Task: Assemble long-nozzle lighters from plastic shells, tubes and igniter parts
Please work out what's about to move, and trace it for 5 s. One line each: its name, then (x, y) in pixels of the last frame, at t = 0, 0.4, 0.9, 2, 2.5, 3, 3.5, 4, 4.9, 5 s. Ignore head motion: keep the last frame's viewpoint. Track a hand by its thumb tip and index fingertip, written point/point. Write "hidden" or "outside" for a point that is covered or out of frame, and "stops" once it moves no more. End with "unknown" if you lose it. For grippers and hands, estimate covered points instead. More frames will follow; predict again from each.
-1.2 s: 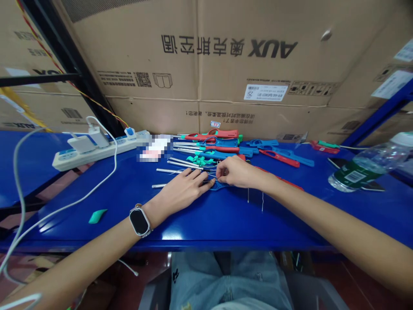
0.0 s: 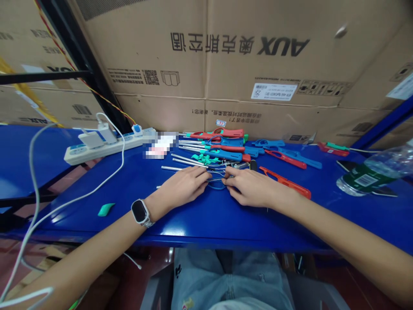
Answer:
blue lighter shell half with fuel tank: (220, 187) (219, 186) (219, 186) (218, 185) (219, 184) (227, 183) stops
metal nozzle tube: (160, 187) (192, 182) hidden hidden (194, 177) (188, 178) stops
left hand: (207, 183)/(210, 180) (202, 183)/(205, 186) (201, 182)/(203, 186) (202, 180)/(207, 180) (201, 177)/(206, 173) (216, 163)/(223, 164) (213, 161)/(215, 163) (210, 156)/(212, 158) (200, 166)/(197, 163) (199, 168)/(195, 167)
right hand: (228, 187)/(226, 189) (228, 187)/(225, 189) (229, 187)/(225, 190) (224, 188)/(225, 188) (222, 187)/(222, 184) (241, 165)/(233, 167) (239, 165)/(235, 167) (228, 161)/(223, 163) (221, 163)/(218, 166) (220, 165)/(217, 166)

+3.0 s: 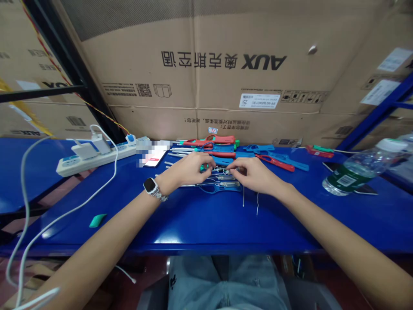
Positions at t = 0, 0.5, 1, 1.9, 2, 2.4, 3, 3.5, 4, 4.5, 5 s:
small black igniter with wires: hidden hidden hidden hidden hidden (209, 170) (219, 167) (224, 175) (223, 180) (219, 184) (218, 185)
left hand: (208, 169)/(215, 170) (205, 168)/(207, 169) (203, 162)/(205, 165) (194, 172)/(190, 170) (192, 175)/(189, 173) (202, 164)/(199, 168) (208, 169)/(206, 172) (202, 158)/(196, 168) (204, 163)/(194, 173) (210, 176)/(207, 178) (215, 188)/(216, 188)
right hand: (231, 171)/(225, 173) (231, 170)/(227, 172) (221, 166)/(216, 169) (214, 169)/(211, 172) (213, 171)/(211, 172) (207, 171)/(206, 168) (224, 165)/(227, 167) (224, 178)/(226, 178) (224, 182)/(225, 182) (222, 187)/(221, 187) (222, 187)/(218, 187)

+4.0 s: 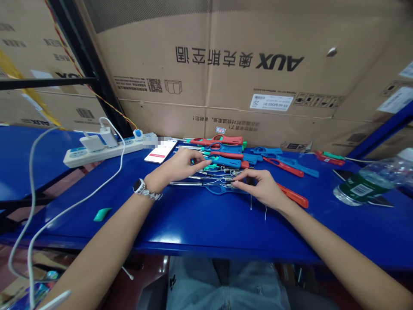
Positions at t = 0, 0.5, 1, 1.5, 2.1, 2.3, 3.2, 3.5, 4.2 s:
left hand: (212, 162)/(201, 172) (217, 176)/(214, 178) (221, 189)/(222, 189) (219, 188)/(219, 191) (221, 187)/(215, 191) (220, 186)/(215, 191) (222, 187)/(217, 194) (222, 194)/(217, 193) (224, 193)/(218, 198)
right hand: (232, 183)/(232, 183) (229, 188)/(227, 188) (229, 189)/(225, 188) (230, 190)/(224, 188) (232, 191)/(227, 190) (233, 192)/(226, 191) (233, 195)/(227, 192) (235, 195)/(225, 182) (232, 192)/(230, 186)

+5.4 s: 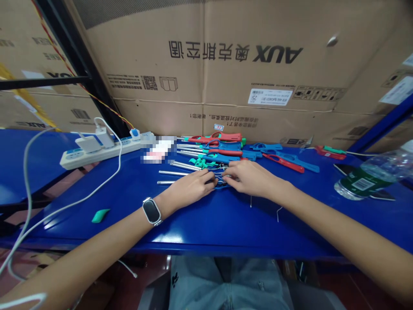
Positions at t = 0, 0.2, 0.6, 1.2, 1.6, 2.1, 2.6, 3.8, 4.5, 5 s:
metal nozzle tube: (166, 183) (166, 183) (168, 179) (165, 178) (190, 178) stops
blue lighter shell cover: hidden hidden hidden hidden hidden (228, 146) (228, 148) (235, 178) (226, 166) hidden
left hand: (215, 187)/(215, 185) (216, 187)/(214, 184) (215, 190)/(217, 181) (205, 183)/(212, 180) (199, 168)/(205, 169) (209, 146)/(210, 142) (214, 150)/(215, 149) (210, 163)/(210, 164) (209, 158)/(206, 160) (217, 167)/(213, 171)
right hand: (226, 179)/(227, 183) (224, 179)/(225, 184) (224, 180)/(226, 185) (223, 180)/(227, 186) (222, 179)/(222, 183) (228, 147)/(226, 141) (232, 151)/(229, 149) (230, 154)/(227, 156) (228, 170)/(226, 164) (223, 172)/(220, 169)

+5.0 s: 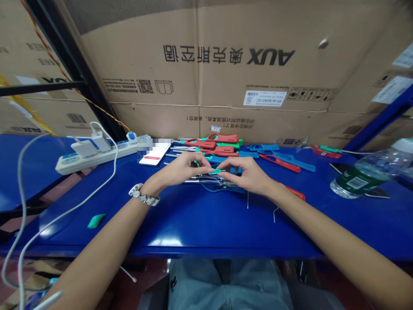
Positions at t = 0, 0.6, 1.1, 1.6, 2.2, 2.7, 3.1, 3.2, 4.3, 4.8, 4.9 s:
blue lighter shell half with fuel tank: (223, 188) (223, 188) (221, 189) (221, 189) (220, 189) (214, 191) (212, 190) (212, 191) (226, 189) stops
green plastic trigger: (217, 171) (214, 180) (212, 185) (214, 186) stops
left hand: (213, 170)/(209, 173) (211, 177)/(216, 179) (208, 181)/(215, 183) (209, 181)/(216, 184) (212, 183)/(214, 183) (212, 183)/(215, 186) (208, 189)/(208, 190) (208, 190)/(207, 191) (206, 173)/(208, 172) (213, 166)/(216, 165) (214, 165)/(216, 163)
right hand: (219, 174)/(217, 171) (220, 176)/(219, 178) (223, 184)/(224, 178) (223, 184)/(225, 179) (223, 184)/(225, 184) (217, 185)/(218, 180) (216, 185)/(218, 185) (216, 184)/(219, 185) (228, 168)/(225, 166) (228, 166)/(223, 164) (228, 167)/(222, 162)

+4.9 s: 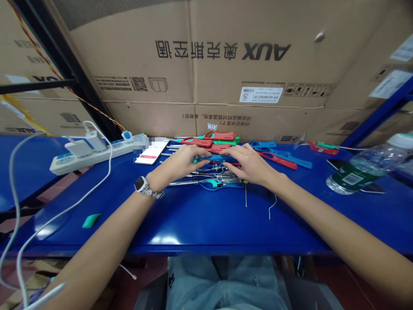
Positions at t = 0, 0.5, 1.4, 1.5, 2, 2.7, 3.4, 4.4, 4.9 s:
blue lighter shell half with fuel tank: (222, 186) (222, 186) (219, 187) (220, 186) (220, 187) (218, 191) (218, 177) (209, 173) (197, 170)
metal nozzle tube: (181, 183) (181, 183) (158, 184) (158, 183) (157, 184) (172, 178) (188, 172) (180, 129) (165, 115)
green plastic trigger: (213, 183) (213, 183) (214, 183) (214, 183) (214, 183) (213, 187) (214, 171) (204, 159) (193, 159)
blue lighter shell cover: (217, 158) (217, 181) (220, 181) (221, 181) (221, 182) (219, 186) (220, 172) (214, 170) (203, 168)
left hand: (209, 162)/(212, 161) (200, 169)/(205, 171) (218, 191)/(212, 181) (217, 191)/(212, 182) (217, 191)/(211, 184) (214, 196)/(213, 184) (190, 146)/(180, 164) (200, 141)/(204, 155) (193, 139)/(197, 149)
right hand: (223, 165)/(217, 159) (220, 187)/(216, 178) (222, 189)/(218, 179) (224, 188)/(222, 180) (224, 188)/(224, 181) (221, 195)/(219, 185) (219, 172)/(218, 153) (206, 168)/(201, 163) (207, 163)/(203, 171)

